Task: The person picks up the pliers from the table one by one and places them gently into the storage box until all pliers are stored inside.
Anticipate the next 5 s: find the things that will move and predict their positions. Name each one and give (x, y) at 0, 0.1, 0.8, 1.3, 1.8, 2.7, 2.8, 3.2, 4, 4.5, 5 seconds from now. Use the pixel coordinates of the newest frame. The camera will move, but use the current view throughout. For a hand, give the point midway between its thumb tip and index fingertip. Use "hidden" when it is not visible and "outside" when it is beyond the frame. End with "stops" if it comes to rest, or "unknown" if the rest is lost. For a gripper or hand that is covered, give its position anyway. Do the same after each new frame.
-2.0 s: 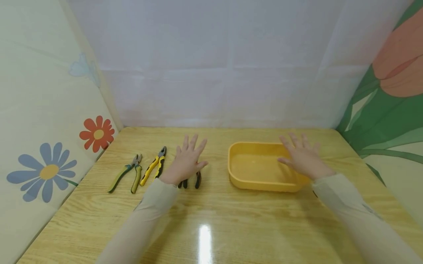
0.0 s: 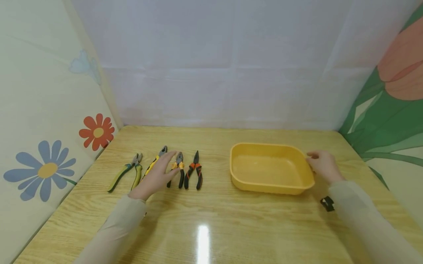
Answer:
left hand: (180, 160) (177, 160) (166, 162) (160, 162) (151, 165) (142, 172) (140, 172) (136, 174) (139, 176) (138, 177) (136, 174)

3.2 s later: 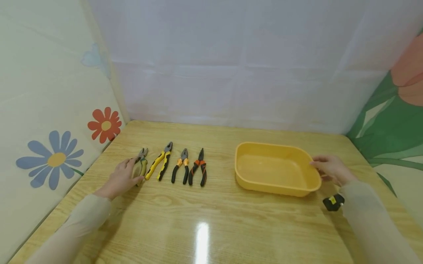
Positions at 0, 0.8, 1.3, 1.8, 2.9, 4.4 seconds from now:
green-handled pliers: (139, 164) (140, 164) (140, 163) (139, 162) (136, 160) (144, 155)
left hand: (141, 168) (144, 171) (143, 172) (141, 168) (143, 164) (149, 162)

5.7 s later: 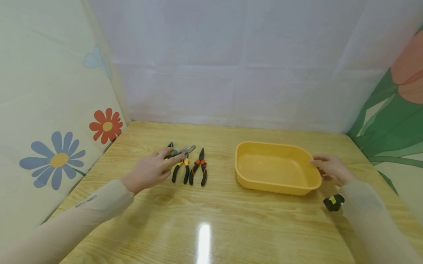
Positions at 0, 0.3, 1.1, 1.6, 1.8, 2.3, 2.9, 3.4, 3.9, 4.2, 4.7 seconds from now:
green-handled pliers: (176, 153) (182, 153) (196, 151) (203, 152) (207, 154) (214, 155) (221, 157) (228, 156) (235, 155) (239, 157) (244, 158)
left hand: (179, 162) (186, 162) (199, 160) (207, 161) (210, 161) (218, 165) (226, 165) (232, 164) (239, 163) (243, 164) (248, 167)

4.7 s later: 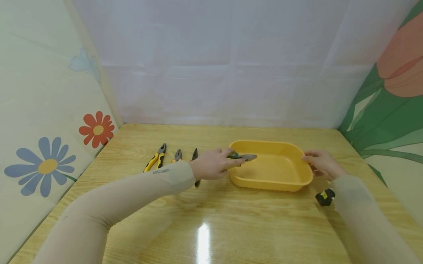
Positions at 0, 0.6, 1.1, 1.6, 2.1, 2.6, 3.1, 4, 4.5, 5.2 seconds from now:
green-handled pliers: (237, 157) (243, 156) (248, 157) (255, 159) (263, 162) (266, 165) (265, 168) (266, 171) stops
left hand: (241, 165) (248, 164) (253, 167) (260, 168) (268, 171) (271, 174) (271, 176) (268, 176) (263, 169) (241, 167)

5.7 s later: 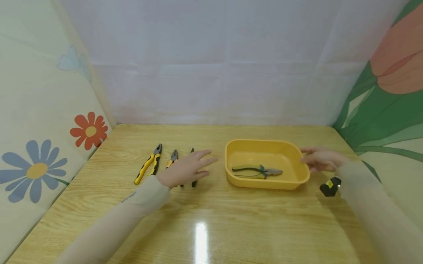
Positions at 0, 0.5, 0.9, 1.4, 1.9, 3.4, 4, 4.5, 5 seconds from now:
left hand: (217, 167) (201, 167) (196, 167) (189, 169) (184, 170) (165, 166) (162, 167) (160, 165) (157, 164)

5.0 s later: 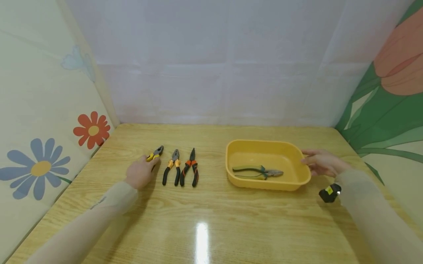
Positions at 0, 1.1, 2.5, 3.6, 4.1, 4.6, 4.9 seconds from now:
large yellow-handled pliers: (152, 157) (158, 156) (178, 155) (192, 152) (198, 152) (205, 152) (209, 153)
left hand: (158, 164) (161, 165) (180, 164) (194, 163) (200, 161) (207, 162) (211, 162)

